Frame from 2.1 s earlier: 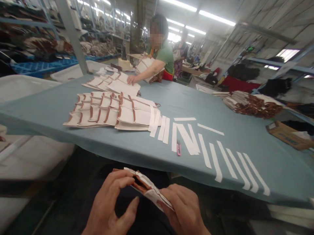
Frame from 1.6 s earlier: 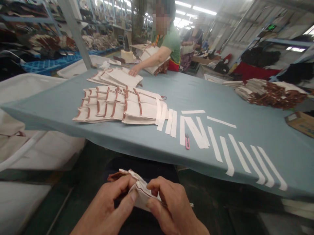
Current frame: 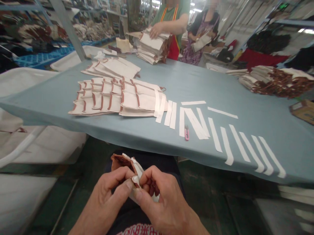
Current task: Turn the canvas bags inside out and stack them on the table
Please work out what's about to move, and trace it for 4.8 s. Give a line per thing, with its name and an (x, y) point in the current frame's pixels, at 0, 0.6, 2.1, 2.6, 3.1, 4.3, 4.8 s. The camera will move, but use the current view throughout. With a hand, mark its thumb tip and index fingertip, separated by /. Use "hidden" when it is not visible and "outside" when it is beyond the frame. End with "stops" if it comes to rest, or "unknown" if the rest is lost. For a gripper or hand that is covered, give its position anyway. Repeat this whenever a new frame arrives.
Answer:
cream canvas bag with brown lining: (132, 175) (124, 176) (121, 209) (118, 212) (113, 215) (128, 216) (127, 212)
left hand: (136, 178)/(134, 198) (130, 181)/(122, 203) (107, 181)/(107, 199) (109, 187)/(103, 203) (109, 187)/(105, 203) (101, 195)/(118, 204) (97, 193)/(127, 192)
right hand: (132, 187)/(141, 193) (113, 202)/(132, 199) (123, 189)/(131, 189) (123, 184)/(123, 189) (122, 176)/(122, 193) (131, 201)/(132, 200) (128, 188)/(132, 194)

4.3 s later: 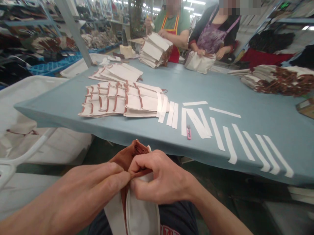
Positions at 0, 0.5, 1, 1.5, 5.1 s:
cream canvas bag with brown lining: (135, 199) (134, 198) (133, 195) (131, 204) hidden
left hand: (112, 181)/(126, 190) (107, 182)/(133, 182) (117, 178)/(122, 190) (118, 185)/(128, 184) unknown
right hand: (137, 187)/(138, 186) (134, 177)/(138, 182) (136, 172)/(130, 179) (134, 182)/(138, 188) (156, 97)/(159, 95)

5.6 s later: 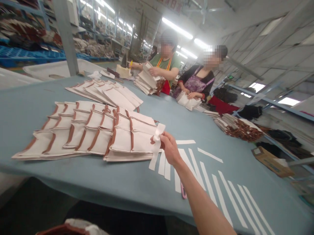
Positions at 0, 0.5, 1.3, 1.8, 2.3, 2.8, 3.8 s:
white fabric strip: (157, 136) outside outside outside outside outside outside
right hand: (157, 134)/(154, 140) outside outside unknown

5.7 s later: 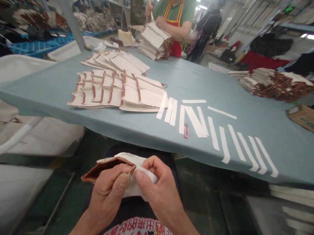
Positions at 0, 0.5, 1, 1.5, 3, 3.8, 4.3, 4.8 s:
cream canvas bag with brown lining: (127, 175) (128, 191) (122, 194) (117, 204) (122, 210) (119, 203) (117, 203) (120, 204)
white fabric strip: (146, 174) (135, 185) (126, 187) (115, 220) (116, 200) (127, 210) (121, 215) (124, 207)
left hand: (131, 173)/(139, 181) (132, 175)/(128, 188) (124, 176)/(120, 190) (111, 189)/(109, 203) (113, 178)/(104, 190) (121, 174)/(120, 191) (112, 186)/(121, 189) (106, 188)/(122, 188)
right hand: (134, 170)/(141, 178) (131, 173)/(136, 182) (124, 180)/(125, 187) (128, 186)/(125, 187) (119, 170)/(125, 177) (113, 194)/(111, 165) (120, 192)/(134, 190) (127, 186)/(131, 186)

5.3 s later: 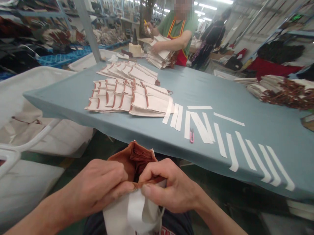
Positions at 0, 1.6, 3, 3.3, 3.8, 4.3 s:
cream canvas bag with brown lining: (130, 199) (160, 199) (153, 199) (150, 197) (148, 194) (146, 197)
right hand: (141, 194)/(145, 195) (172, 230)/(173, 205) (152, 180)/(166, 180) (159, 186)/(164, 184) (156, 174)/(162, 174) (154, 168)/(155, 173)

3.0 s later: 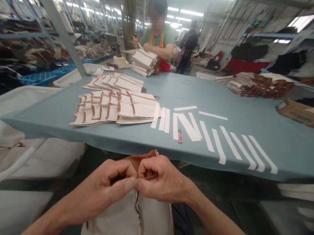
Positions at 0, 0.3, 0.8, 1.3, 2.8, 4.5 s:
cream canvas bag with brown lining: (132, 206) (132, 205) (129, 202) (128, 205) (122, 211) (118, 206)
left hand: (136, 179)/(122, 192) (131, 186)/(122, 195) (126, 178)/(123, 190) (122, 177)/(122, 189) (127, 177)/(120, 192) (113, 180)/(118, 184)
right hand: (134, 187)/(147, 185) (141, 192)/(145, 189) (138, 180)/(143, 179) (136, 175)/(136, 179) (127, 187)/(134, 179) (126, 181)/(131, 183)

